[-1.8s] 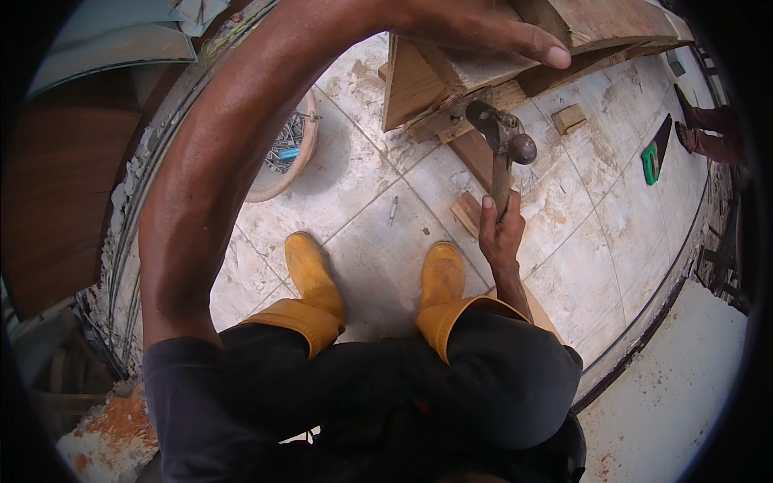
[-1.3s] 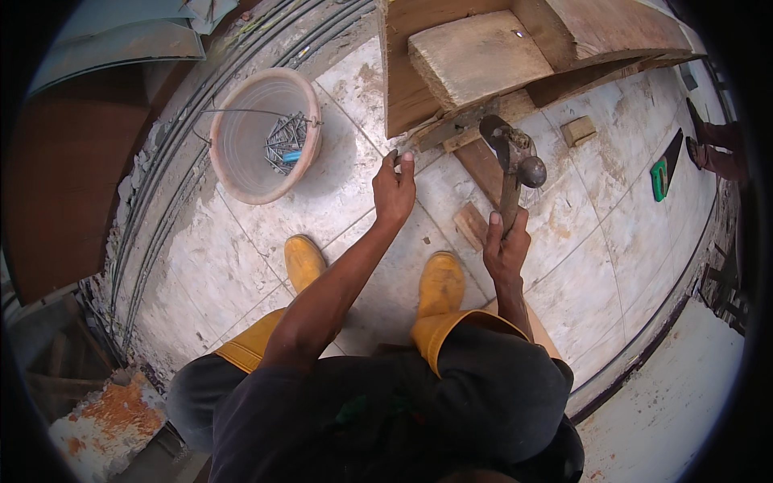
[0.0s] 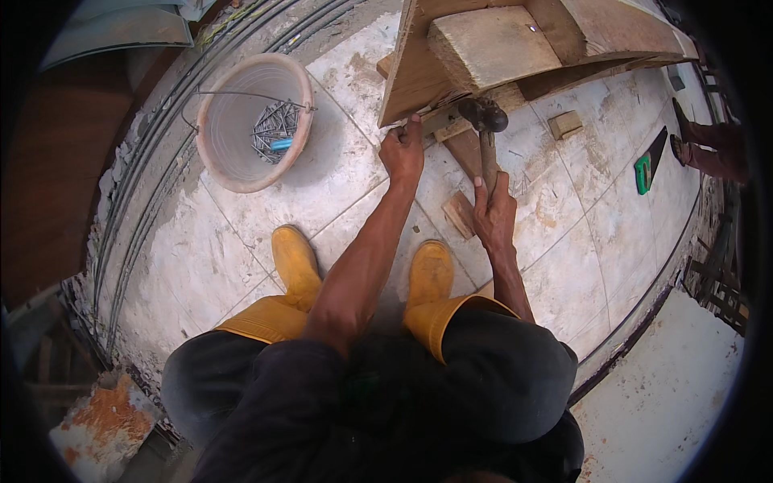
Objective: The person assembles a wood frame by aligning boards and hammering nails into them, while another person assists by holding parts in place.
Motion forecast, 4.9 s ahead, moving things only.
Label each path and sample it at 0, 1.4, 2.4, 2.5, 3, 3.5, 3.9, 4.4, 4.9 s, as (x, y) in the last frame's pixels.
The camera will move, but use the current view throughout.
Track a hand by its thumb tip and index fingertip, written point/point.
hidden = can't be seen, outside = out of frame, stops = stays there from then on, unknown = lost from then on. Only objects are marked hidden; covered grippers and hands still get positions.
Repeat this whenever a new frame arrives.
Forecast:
ball-peen hammer with wooden handle: (488, 147) (485, 162) (530, 204) (537, 205) (531, 217) (529, 216) (531, 216) (512, 215) (512, 215)
plywood-faced wooden frame: (531, 54) (520, 56) (541, 57) (547, 68) (549, 81) (554, 80) (553, 73) (573, 62) (555, 51)
left hand: (418, 109)/(413, 132) (410, 115)/(409, 137) (420, 143)/(380, 101) (427, 144)/(401, 100) (427, 135)/(404, 110) (423, 139)/(397, 111) (425, 139)/(396, 112) (424, 136)/(393, 113) (411, 126)/(429, 131)
right hand: (480, 180)/(493, 177) (478, 191)/(487, 191) (528, 218)/(520, 232) (536, 219)/(528, 234) (528, 226)/(518, 240) (525, 223)/(520, 237) (525, 221)/(521, 234) (586, 163)/(599, 165) outside

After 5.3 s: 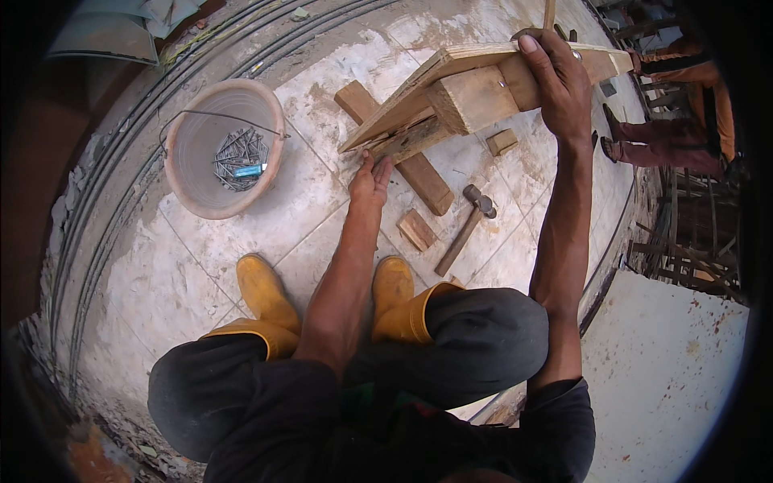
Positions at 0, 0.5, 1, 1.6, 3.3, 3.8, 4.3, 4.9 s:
ball-peen hammer with wooden handle: (467, 226) (467, 226) (467, 226) hidden (453, 265) (453, 273) (440, 263) (430, 323)
plywood-faced wooden frame: (495, 87) (505, 101) (501, 122) (532, 165) (520, 149) (512, 144) (503, 130) (508, 133)
left hand: (364, 149)/(373, 153) (346, 141)/(374, 155) (363, 144)/(387, 148) (368, 154)/(387, 150) (388, 122)/(377, 124) (404, 101)/(396, 108) (392, 106)/(379, 112) (397, 109)/(382, 116)
right hand: (528, 37)/(522, 37) (558, 67)/(543, 74) (563, 90)/(581, 117) (572, 252)/(583, 244) (441, 262)/(447, 259) (442, 305)/(442, 301) (437, 310)/(437, 313) (429, 308)/(428, 312)

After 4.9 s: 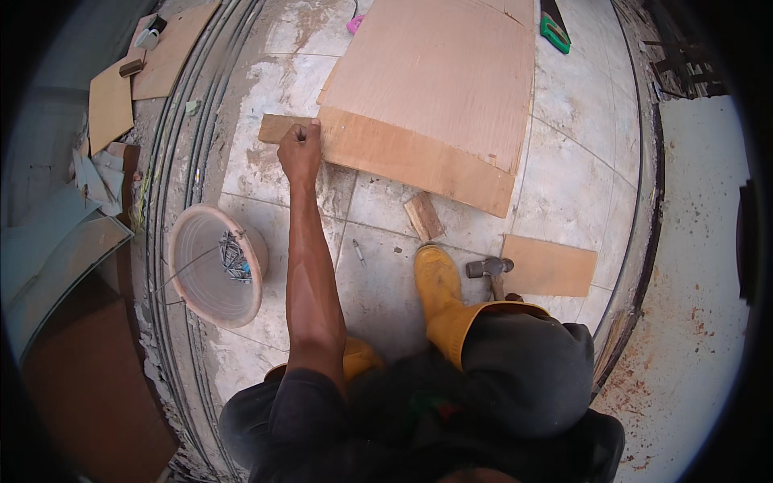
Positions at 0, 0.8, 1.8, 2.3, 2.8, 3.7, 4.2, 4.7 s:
ball-peen hammer with wooden handle: (495, 280) (392, 114) (398, 127) (398, 124) (425, 125) (427, 131) stops
steel nail: hidden hidden hidden hidden hidden hidden (218, 234) (226, 263)
left hand: (316, 121)/(311, 136) (317, 107)/(303, 115) (337, 102)/(324, 98) (337, 97)/(318, 91) (254, 161)/(251, 153) (240, 232)/(240, 227) (227, 232)/(228, 230) (230, 268)/(233, 263)
right hand: (489, 264)/(490, 268) (392, 139)/(405, 135) (392, 147)/(409, 139) (399, 151)/(416, 145) (413, 160)/(426, 156) stops

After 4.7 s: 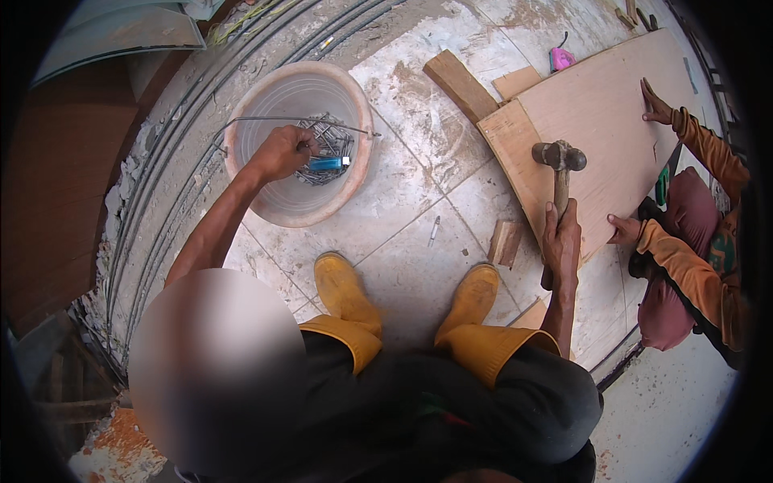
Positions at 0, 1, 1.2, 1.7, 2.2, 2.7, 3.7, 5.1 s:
ball-peen hammer with wooden handle: (560, 187) (553, 187) (552, 184) (559, 153) (570, 158) (569, 151) (574, 153) (591, 160)
steel nail: (304, 146) (503, 103) (505, 106) (511, 114) (517, 119) (522, 120) (519, 123) (513, 117)
left hand: (306, 153)/(312, 152) (511, 111)/(510, 104) (511, 111)/(511, 106) (514, 117)/(516, 113) stops
right hand: (554, 206)/(562, 212) (545, 208)/(553, 211) (546, 207)/(553, 211) (553, 178)/(561, 177) (560, 183)/(565, 186) (562, 179)/(574, 182) (560, 175)/(573, 181) (582, 182)/(587, 190)

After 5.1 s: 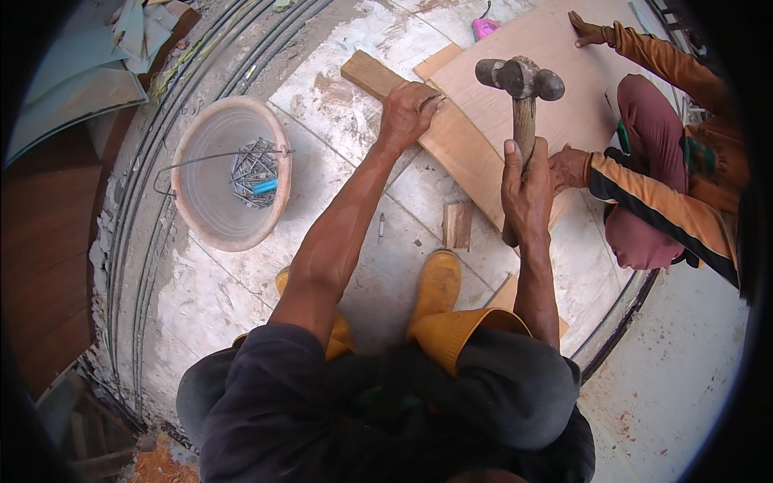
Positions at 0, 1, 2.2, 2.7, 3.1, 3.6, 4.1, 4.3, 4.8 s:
ball-peen hammer with wooden handle: (523, 121) (533, 127) (502, 106) (548, 120) (539, 119) (514, 124) (516, 141) (501, 148) (528, 144)
left hand: (445, 100)/(445, 93) (459, 72)/(441, 75) (459, 69)/(441, 79) (457, 72)/(438, 86) (456, 72)/(437, 87) (449, 71)/(432, 81) (427, 78)/(438, 78) (412, 71)/(427, 81) (417, 76)/(438, 81)
right hand: (516, 146)/(528, 154) (518, 158)/(531, 157) (495, 142)/(511, 140) (521, 137)/(536, 146) (514, 142)/(531, 147) (504, 153)/(519, 157) (512, 165)/(524, 171) (501, 171)/(515, 174) (518, 163)/(530, 153)

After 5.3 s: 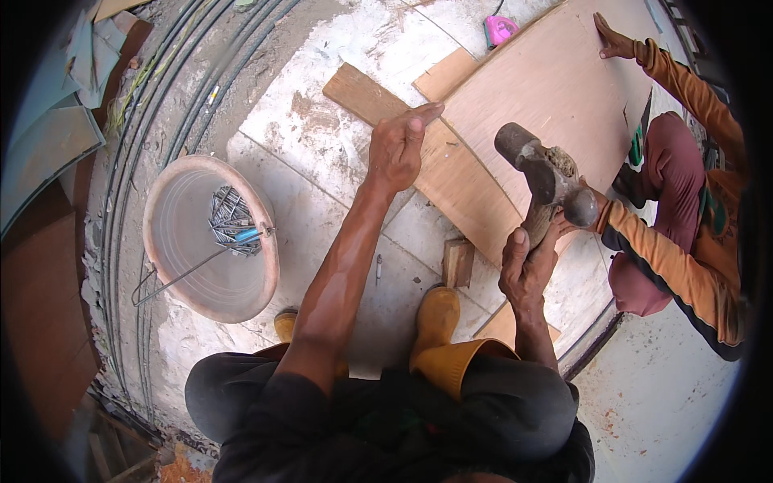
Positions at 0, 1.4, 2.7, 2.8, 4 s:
ball-peen hammer with wooden handle: (541, 211) (521, 187) (469, 284) (461, 286) (421, 308)
plywood-faced wooden frame: (550, 109) (550, 109) (545, 132) (545, 135) (547, 126)
left hand: (421, 113)/(440, 110) (429, 112)/(453, 106) (426, 132)/(422, 127) (428, 134)/(424, 128) (427, 146)/(424, 128)
right hand: (513, 217)/(523, 212) (506, 217)/(521, 219) (454, 311)/(462, 296) (450, 313)/(457, 298) (515, 262)/(534, 236)

